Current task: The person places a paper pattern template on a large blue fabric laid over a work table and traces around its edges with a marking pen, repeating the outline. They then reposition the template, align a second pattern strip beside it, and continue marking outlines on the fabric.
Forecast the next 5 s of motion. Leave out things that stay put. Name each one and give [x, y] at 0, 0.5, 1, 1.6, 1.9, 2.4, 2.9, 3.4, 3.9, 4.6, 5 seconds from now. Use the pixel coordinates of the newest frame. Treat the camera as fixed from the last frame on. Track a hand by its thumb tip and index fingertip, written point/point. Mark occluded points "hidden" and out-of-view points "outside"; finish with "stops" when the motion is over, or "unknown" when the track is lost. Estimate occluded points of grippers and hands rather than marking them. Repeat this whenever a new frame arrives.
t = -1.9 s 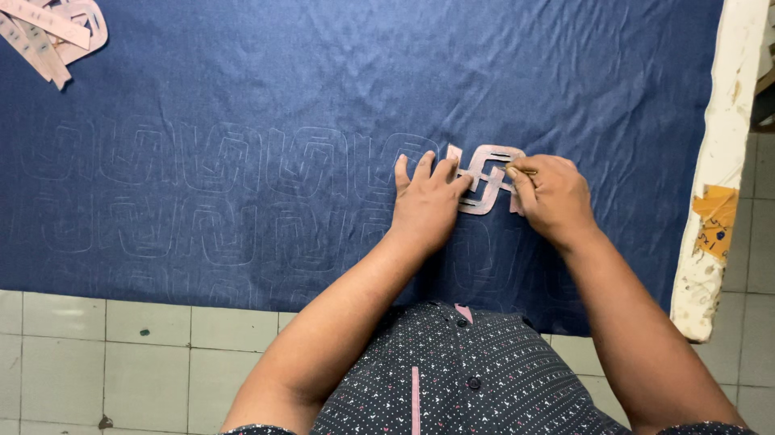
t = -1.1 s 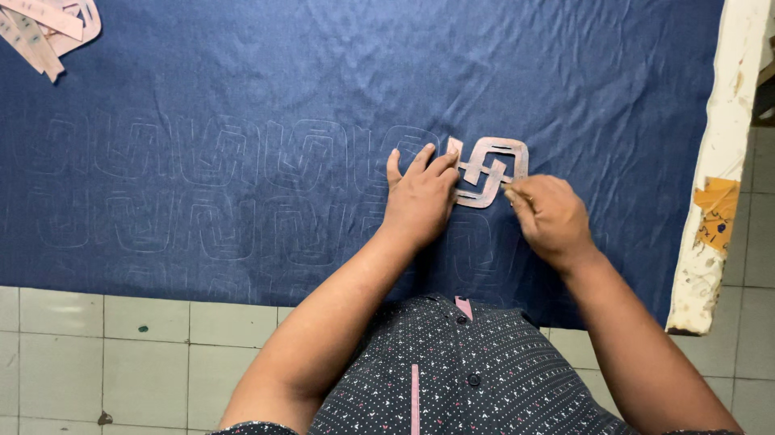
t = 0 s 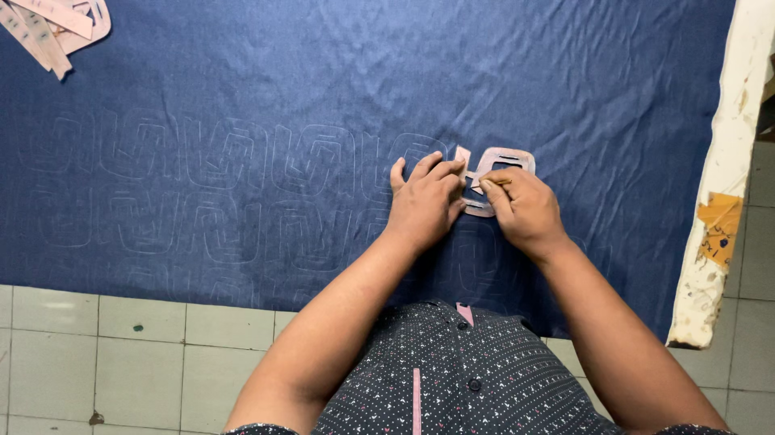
thin gold marking pen: [489, 180] [498, 162] [523, 149] [542, 222] [540, 222] [535, 214] [540, 177] [497, 177] [492, 201] [499, 200] [489, 200]
left hand: [461, 205]/[460, 186] [472, 199]/[472, 182] [474, 210]/[491, 185] [473, 217]/[495, 190] [473, 214]/[493, 189] [472, 215]/[493, 191] [470, 211]/[489, 195] [466, 203]/[479, 175] [468, 213]/[475, 172] stops
right hand: [485, 183]/[485, 181] [488, 164]/[490, 162] [516, 147]/[515, 145] [535, 222]/[536, 219] [533, 221]/[534, 217] [526, 214]/[525, 209] [532, 176]/[532, 175] [497, 178]/[495, 175] [488, 204]/[488, 198] [494, 203]/[494, 197] [485, 200]/[484, 193]

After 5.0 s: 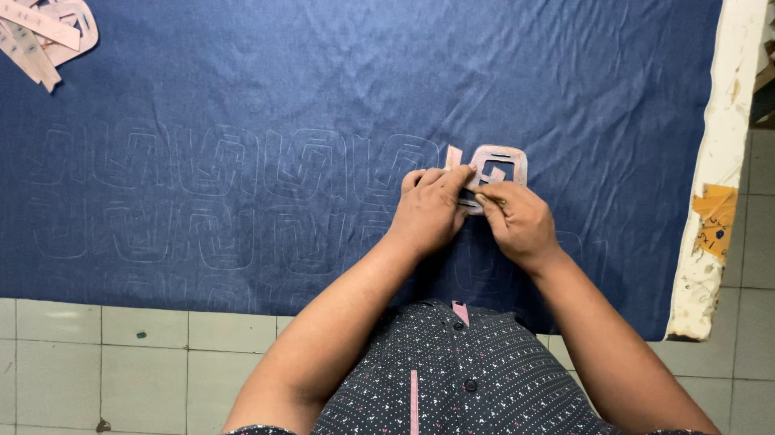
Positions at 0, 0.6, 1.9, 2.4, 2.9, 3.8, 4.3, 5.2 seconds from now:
pink interlocking paper template: [487, 179] [487, 179] [514, 204] [541, 169] [539, 169] [536, 169] [537, 170] [527, 174]
thin gold marking pen: [486, 197] [495, 210] [559, 202] [592, 192] [591, 198] [589, 202] [592, 204] [546, 166]
left hand: [464, 207]/[471, 168] [466, 209]/[475, 170] [443, 200]/[447, 165] [499, 200]/[492, 162] [498, 197]/[493, 164] [497, 198]/[495, 167] [501, 200]/[495, 171] [517, 212]/[512, 180]
right hand: [481, 198]/[480, 190] [488, 213]/[489, 210] [538, 210]/[547, 203] [570, 208]/[587, 186] [565, 214]/[581, 181] [571, 217]/[576, 181] [570, 219]/[577, 182] [548, 170]/[543, 166]

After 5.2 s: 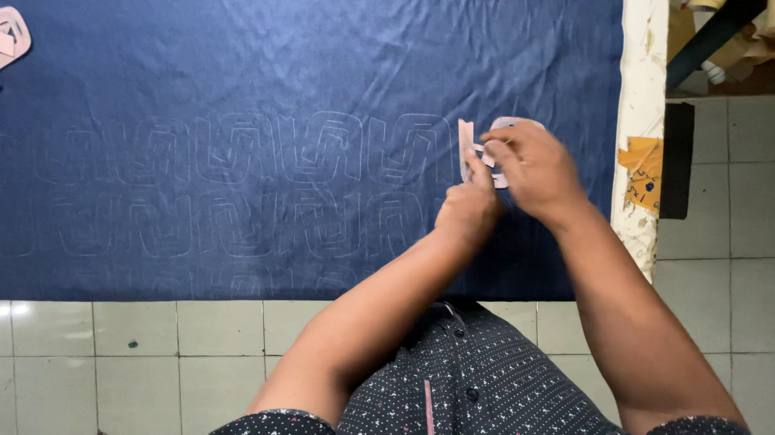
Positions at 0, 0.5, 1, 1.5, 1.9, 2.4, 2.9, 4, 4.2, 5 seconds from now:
pink interlocking paper template: [489, 155] [480, 152] [497, 157] [498, 158] [505, 157] stops
thin gold marking pen: [494, 140] [480, 121] [502, 119] [505, 152] [527, 168] [544, 154] [541, 152] [549, 165] [547, 172] [488, 180]
left hand: [484, 193]/[475, 161] [487, 195]/[473, 167] [473, 186]/[477, 182] [472, 185]/[471, 178] [466, 183]/[470, 177] [472, 183]/[481, 171] [472, 183]/[484, 170] [470, 182]/[484, 169] [465, 180]/[474, 167] [473, 192]/[469, 176]
right hand: [496, 144]/[492, 141] [471, 128]/[471, 125] [491, 118]/[495, 120] [499, 150]/[498, 148] [517, 171]/[523, 172] [533, 154]/[533, 153] [530, 151]/[529, 150] [539, 165]/[540, 163] [539, 171]/[540, 168] [478, 184]/[476, 179]

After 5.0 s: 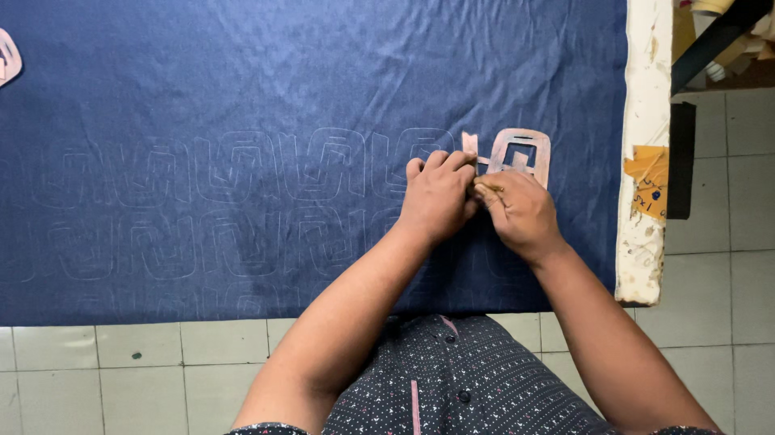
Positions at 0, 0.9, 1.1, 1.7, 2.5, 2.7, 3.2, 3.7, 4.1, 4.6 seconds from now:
thin gold marking pen: [490, 186] [518, 152] [526, 134] [564, 169] [556, 184] [561, 176] [530, 150] [530, 178] [524, 194] [513, 197]
left hand: [475, 198]/[470, 182] [476, 190]/[482, 173] [488, 193]/[490, 169] [501, 202]/[527, 184] [488, 196]/[500, 171] [488, 196]/[500, 173] [485, 196]/[492, 176] [477, 191]/[490, 169] [475, 188]/[486, 156] [477, 190]/[486, 157]
right hand: [480, 191]/[478, 186] [509, 152]/[509, 149] [514, 133]/[516, 133] [556, 167]/[555, 166] [547, 181]/[546, 179] [550, 173]/[549, 170] [522, 149]/[524, 148] [523, 177]/[521, 172] [515, 192]/[514, 187] [507, 194]/[503, 190]

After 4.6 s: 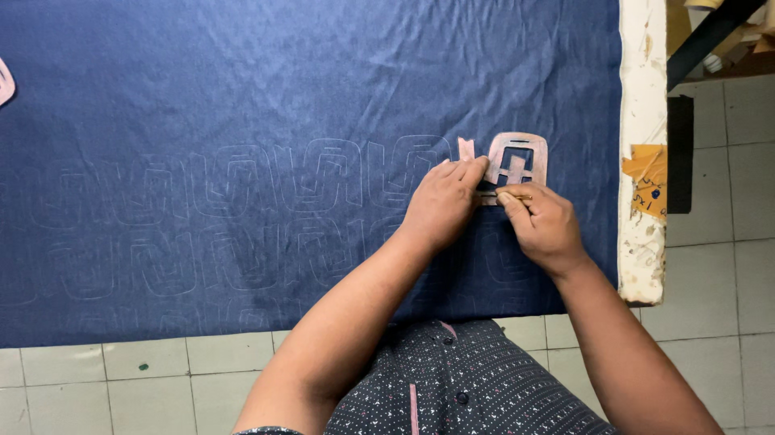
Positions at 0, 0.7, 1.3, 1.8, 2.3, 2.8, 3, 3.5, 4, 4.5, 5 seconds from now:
pink interlocking paper template: [505, 168] [505, 168] [504, 168] [505, 168] [462, 174] [438, 178] [438, 178] [438, 178] [438, 178] [438, 178] [474, 145]
thin gold marking pen: [512, 197] [553, 163] [541, 146] [565, 144] [574, 277] hidden hidden hidden [632, 302] hidden hidden
large blue fabric: [309, 166] [309, 166] [309, 166] [309, 166] [309, 166] [298, 157] [293, 160] [309, 193] [307, 184] [304, 122] [246, 104]
left hand: [477, 191]/[484, 158] [479, 200]/[492, 176] [480, 200]/[493, 178] [477, 197]/[491, 176] [441, 204]/[446, 174] [367, 282]/[345, 256] [356, 294]/[320, 275] [311, 293]/[317, 290] [309, 310]/[314, 311] [299, 314]/[301, 306] [245, 308]/[235, 301]
right hand: [506, 195]/[502, 190] [549, 157]/[547, 156] [532, 141]/[530, 138] [551, 137]/[549, 137] [572, 278]/[561, 274] [519, 270]/[519, 264] [505, 292]/[506, 292] [579, 334]/[576, 327] [600, 293]/[610, 296] [590, 199]/[598, 190] [539, 97]/[563, 81]

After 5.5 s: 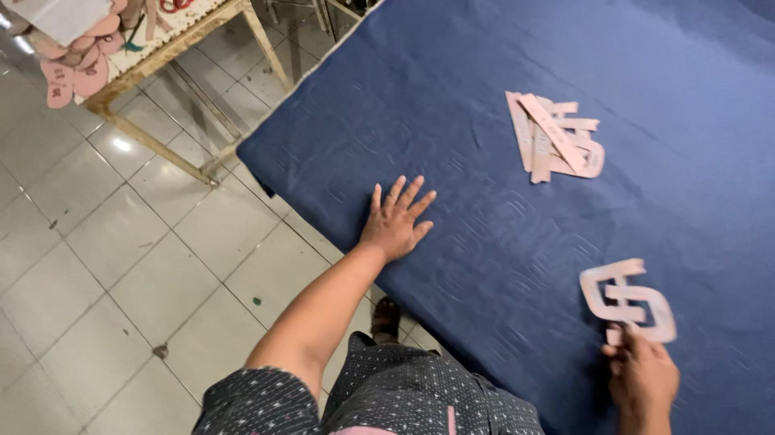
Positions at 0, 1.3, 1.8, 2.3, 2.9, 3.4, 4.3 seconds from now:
pink interlocking paper template: [627, 302] [618, 302] [530, 244] [522, 58] stops
pink paper strip with writing: [552, 132] [552, 132] [552, 132] [558, 168] [572, 123] [567, 111] [567, 111]
pink notched paper strip: [541, 145] [541, 145] [541, 145] [556, 211] [570, 159] [404, 118] [413, 119]
left hand: [431, 226]/[431, 192] [401, 226]/[402, 194] [342, 183]/[351, 163] [327, 205]/[339, 185] [328, 201]/[340, 182] [358, 128]/[369, 109] [388, 143]/[405, 118]
right hand: [632, 323]/[623, 327] [635, 359]/[625, 361] [566, 321]/[568, 322] [569, 227]/[591, 236] [583, 212]/[578, 221] [399, 151]/[407, 144] [409, 150]/[427, 117]

